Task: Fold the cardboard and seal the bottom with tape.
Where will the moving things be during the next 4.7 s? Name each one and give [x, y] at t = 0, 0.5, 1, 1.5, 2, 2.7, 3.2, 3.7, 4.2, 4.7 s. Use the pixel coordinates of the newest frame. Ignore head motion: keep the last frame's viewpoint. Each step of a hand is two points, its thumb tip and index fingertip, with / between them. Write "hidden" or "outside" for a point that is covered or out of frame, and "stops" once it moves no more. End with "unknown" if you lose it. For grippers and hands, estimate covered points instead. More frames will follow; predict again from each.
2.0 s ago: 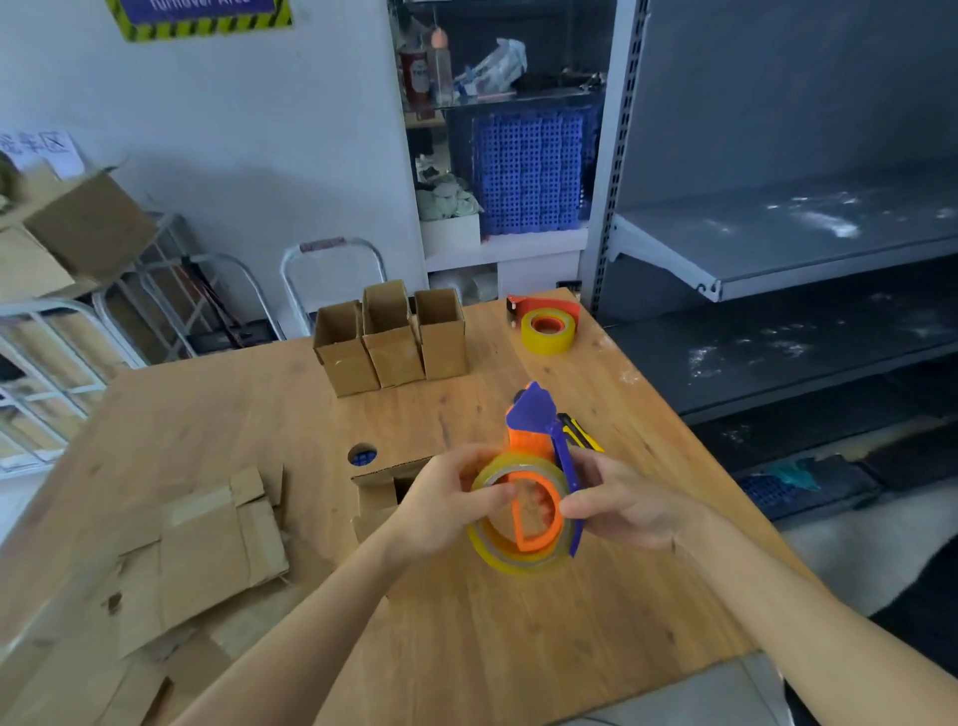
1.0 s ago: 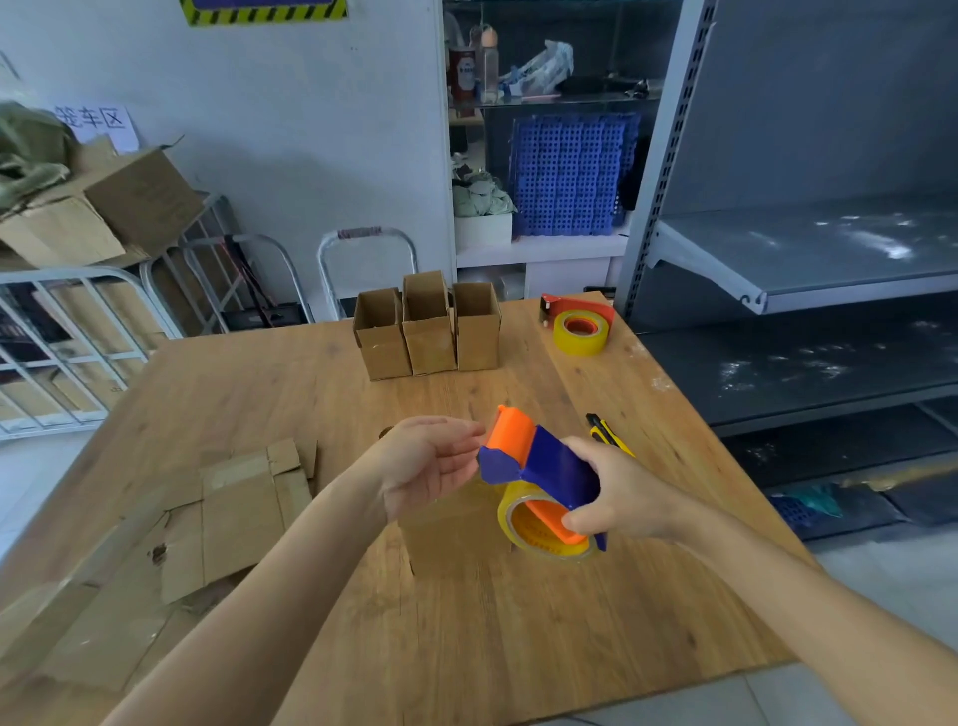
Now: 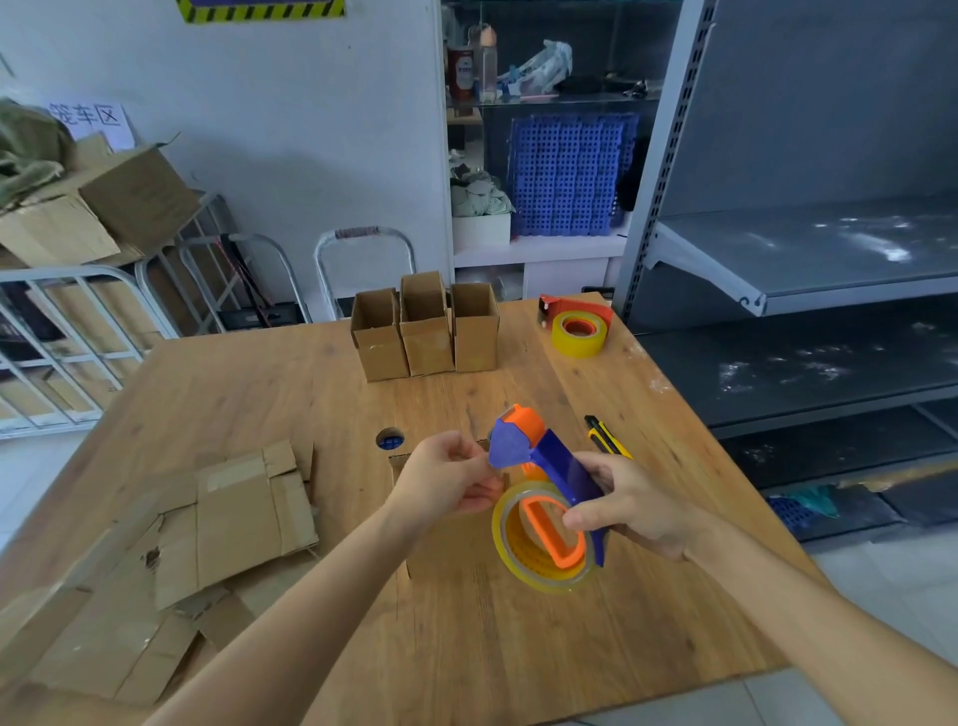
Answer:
blue and orange tape dispenser with tape roll: [548, 494] [552, 495] [566, 498] [569, 472] [615, 420] [620, 418] [605, 410] [585, 419] [588, 414] [564, 420]
left hand: [493, 467]/[489, 464] [455, 426]/[457, 449] [423, 381]/[416, 406] [475, 393]/[459, 404] [515, 517]/[512, 507] [464, 534]/[497, 491] [460, 484]/[459, 453] [442, 455]/[439, 430] [432, 466]/[420, 414] [538, 510]/[472, 463]
right hand: [558, 525]/[545, 489] [568, 522]/[542, 483] [582, 561]/[572, 489] [564, 536]/[571, 437] [600, 452]/[647, 383] [625, 449]/[647, 369] [609, 446]/[631, 364] [584, 455]/[609, 369] [590, 441]/[606, 353] [565, 451]/[575, 365]

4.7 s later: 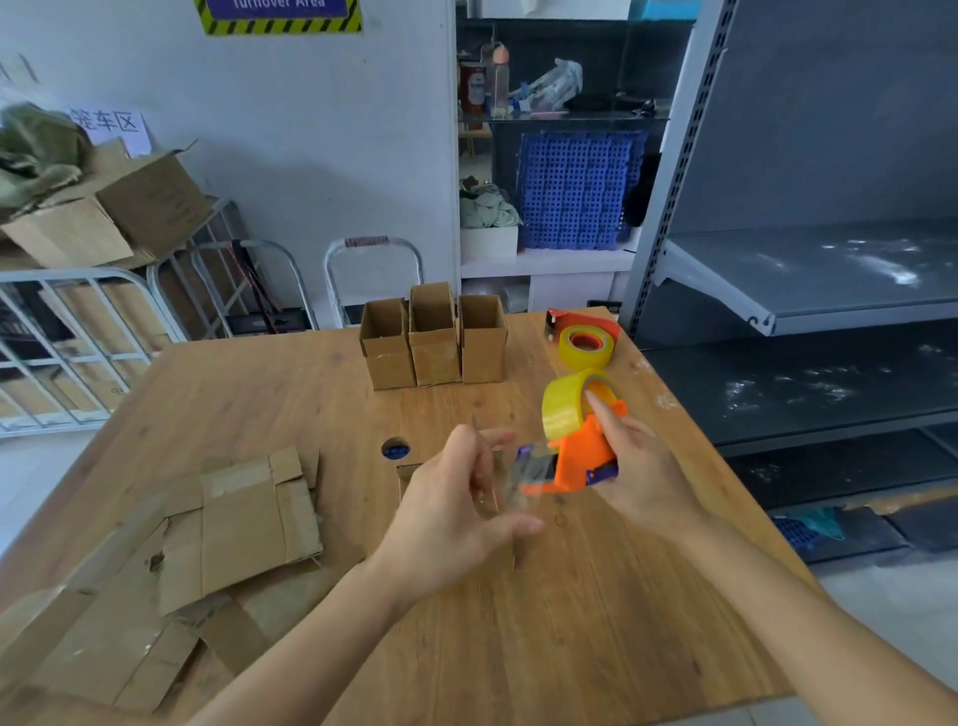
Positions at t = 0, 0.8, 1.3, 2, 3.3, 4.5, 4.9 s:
blue and orange tape dispenser with tape roll: [573, 436] [579, 448] [581, 449] [554, 464] [577, 421] [569, 433] [566, 425]
left hand: [549, 526]/[484, 477] [534, 574]/[525, 510] [514, 549]/[513, 511] [394, 434]/[383, 440] [312, 432]/[291, 444] [344, 478]/[297, 473] [285, 427]/[300, 438]
right hand: [574, 467]/[586, 381] [578, 465]/[584, 405] [583, 477]/[588, 400] [567, 509]/[535, 434] [571, 438]/[548, 407] [562, 424]/[549, 431] [562, 425]/[538, 421]

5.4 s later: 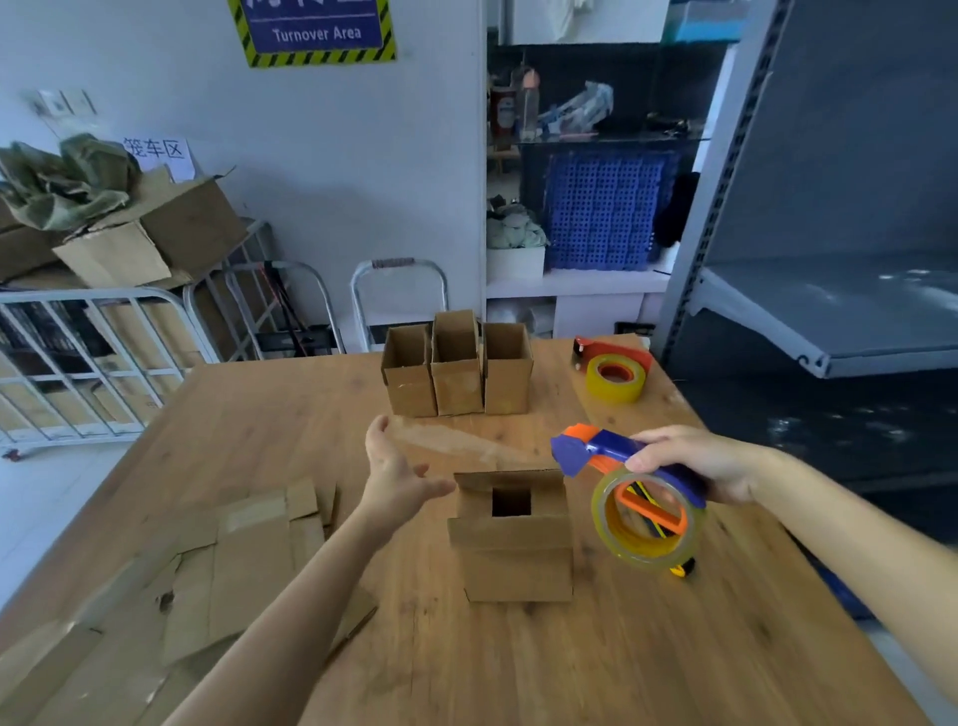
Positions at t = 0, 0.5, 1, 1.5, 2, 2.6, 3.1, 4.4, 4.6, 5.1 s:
blue and orange tape dispenser with tape roll: [635, 485] [685, 490] [675, 483] [623, 471] [642, 399] [663, 518] [675, 637] [644, 663] [635, 623] [604, 628]
left hand: [454, 480]/[396, 407] [468, 486]/[440, 414] [531, 485]/[509, 400] [474, 518]/[465, 426] [437, 524]/[430, 425] [343, 418]/[350, 428] [378, 430]/[373, 436] [393, 502]/[384, 507] [385, 499]/[377, 504] [404, 517]/[394, 520]
right hand: [627, 474]/[615, 471] [680, 477]/[664, 474] [671, 473]/[654, 463] [615, 450]/[601, 458] [626, 371]/[630, 384] [651, 542]/[626, 495] [662, 685]/[629, 584] [634, 714]/[620, 614] [630, 668]/[617, 580] [603, 665]/[583, 590]

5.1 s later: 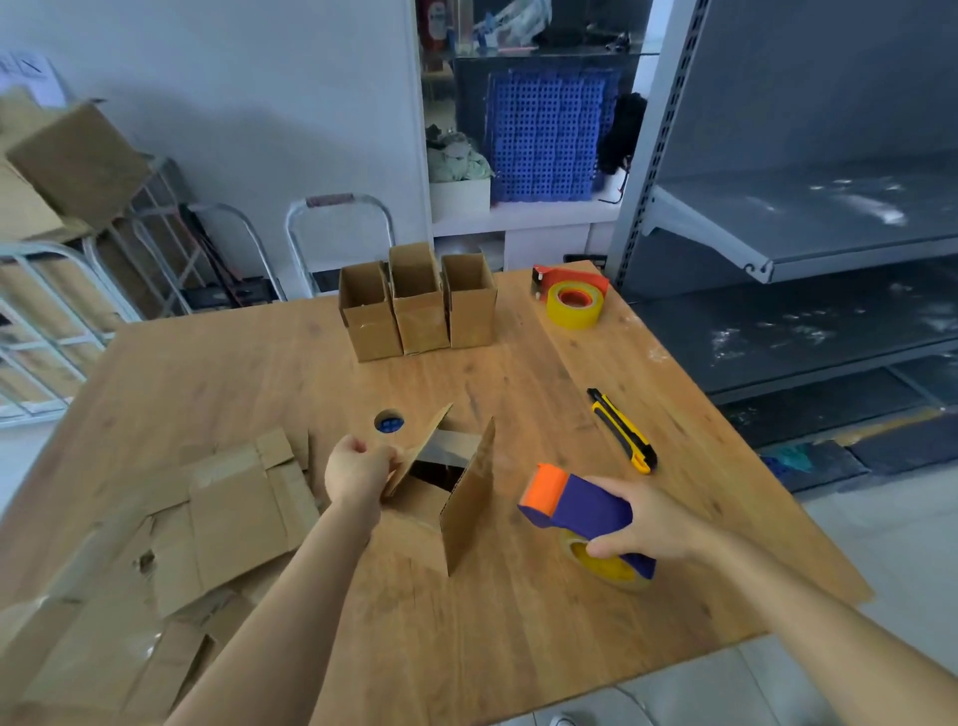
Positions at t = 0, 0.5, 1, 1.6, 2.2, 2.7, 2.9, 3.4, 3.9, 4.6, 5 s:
blue and orange tape dispenser with tape roll: [590, 521] [573, 529] [579, 532] [575, 533] [580, 531] [585, 523] [592, 520] [638, 505] [697, 563] [643, 579] [612, 567]
small brown cardboard box: [437, 491] [437, 491] [471, 501] [476, 499] [469, 491] [465, 491] [466, 492] [470, 493] stops
left hand: [388, 451]/[378, 454] [403, 456]/[395, 476] [413, 419]/[426, 427] [505, 521]/[447, 435] [439, 498]/[433, 488] [452, 499]/[445, 488] [460, 494]/[441, 483] [456, 502]/[443, 480] [477, 507]/[440, 479] [480, 502]/[457, 446] [512, 504]/[466, 443]
right hand: [591, 551]/[569, 491] [573, 557]/[551, 510] [569, 557]/[550, 509] [568, 562]/[552, 516] [575, 553]/[557, 508] [578, 533]/[566, 504] [582, 529]/[580, 507] [626, 517]/[630, 496] [688, 581]/[669, 538] [632, 607]/[647, 575] [594, 592]/[612, 561]

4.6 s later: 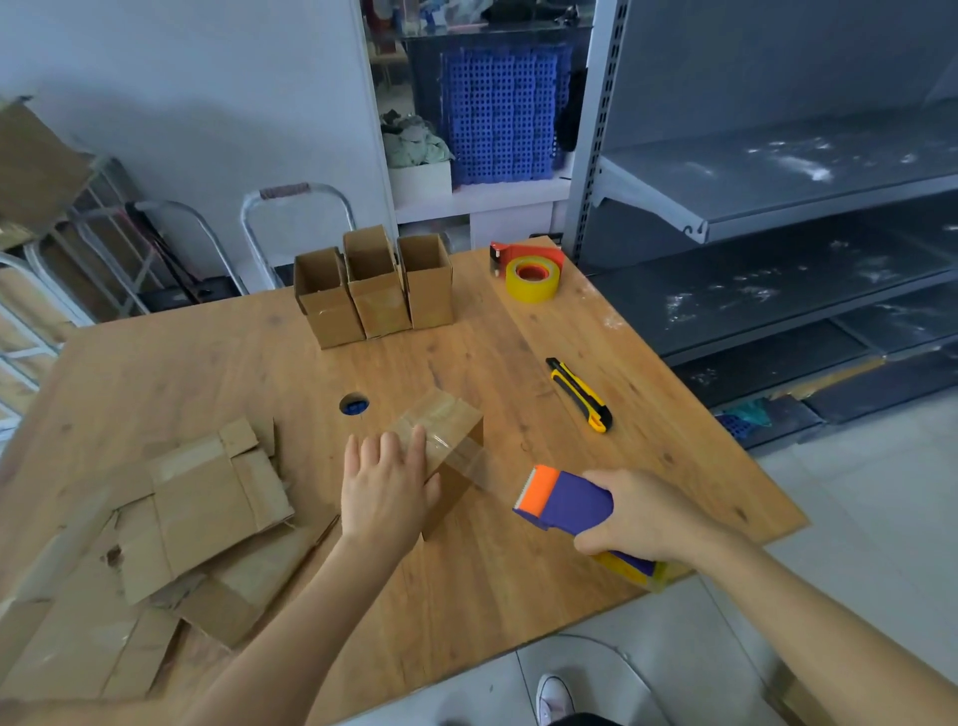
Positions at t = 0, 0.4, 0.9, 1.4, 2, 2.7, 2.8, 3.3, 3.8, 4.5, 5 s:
blue and orange tape dispenser with tape roll: [590, 521] [564, 514] [527, 499] [521, 507] [552, 507] [559, 461] [561, 457] [551, 448] [552, 437] [531, 409] [502, 392]
small brown cardboard box: [433, 458] [432, 455] [433, 451] [431, 452] [393, 444] stops
left hand: [437, 467]/[414, 417] [469, 466]/[423, 413] [463, 448]/[428, 395] [464, 449]/[429, 394] [397, 491]/[407, 423] [409, 486]/[416, 403] [412, 493]/[415, 410] [421, 499]/[412, 401] [432, 491]/[412, 418] [451, 405]/[461, 415] [413, 404]/[411, 422]
right hand: [579, 546]/[594, 517] [547, 538]/[563, 510] [502, 513]/[527, 488] [487, 507]/[509, 496] [533, 516]/[548, 497] [556, 469]/[533, 443] [558, 467]/[537, 442] [546, 457]/[525, 429] [551, 451]/[525, 421] [543, 436]/[499, 394] [517, 420]/[468, 374]

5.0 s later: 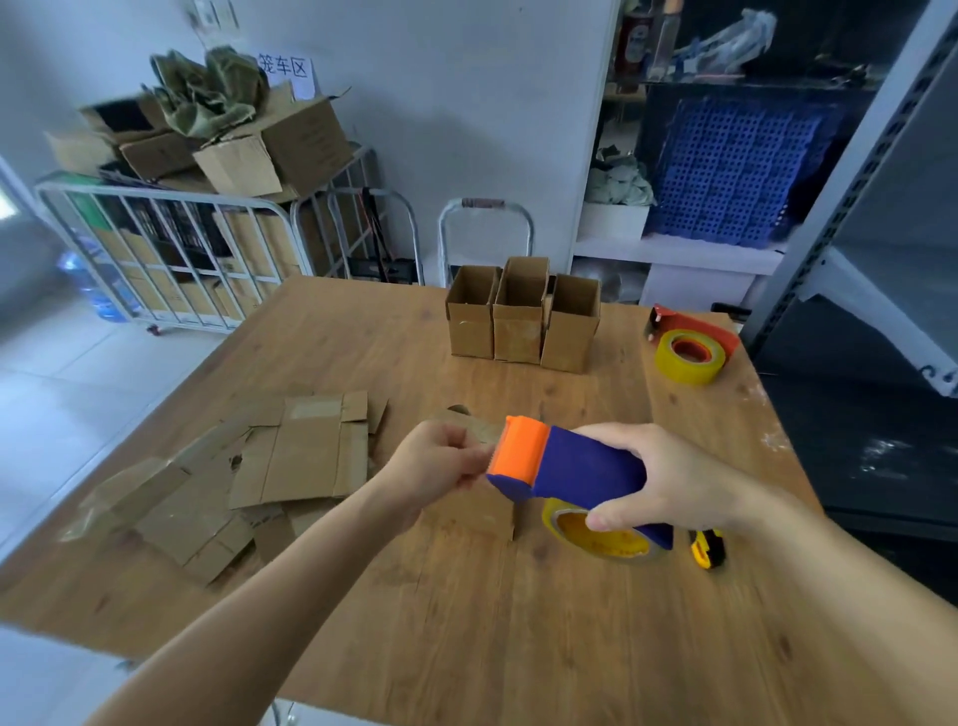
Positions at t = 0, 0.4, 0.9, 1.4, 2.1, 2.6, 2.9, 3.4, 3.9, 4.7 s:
blue and orange tape dispenser with tape roll: [581, 484] [574, 441] [547, 433] [543, 442] [545, 452] [558, 461] [607, 490] [627, 513] [609, 514] [610, 522]
left hand: [492, 451]/[481, 468] [403, 397]/[390, 411] [410, 390]/[392, 413] [431, 428]/[419, 456] [468, 407]/[471, 390] [483, 506]/[482, 410] [485, 508]/[483, 409] [524, 440]/[486, 424] [541, 469]/[513, 419] [540, 472]/[514, 423]
right hand: [583, 524]/[552, 447] [571, 475]/[551, 422] [532, 457]/[525, 417] [526, 465]/[524, 430] [527, 470]/[529, 437] [547, 489]/[539, 445] [601, 524]/[582, 471] [618, 543]/[609, 499] [584, 537]/[593, 501] [576, 535]/[595, 510]

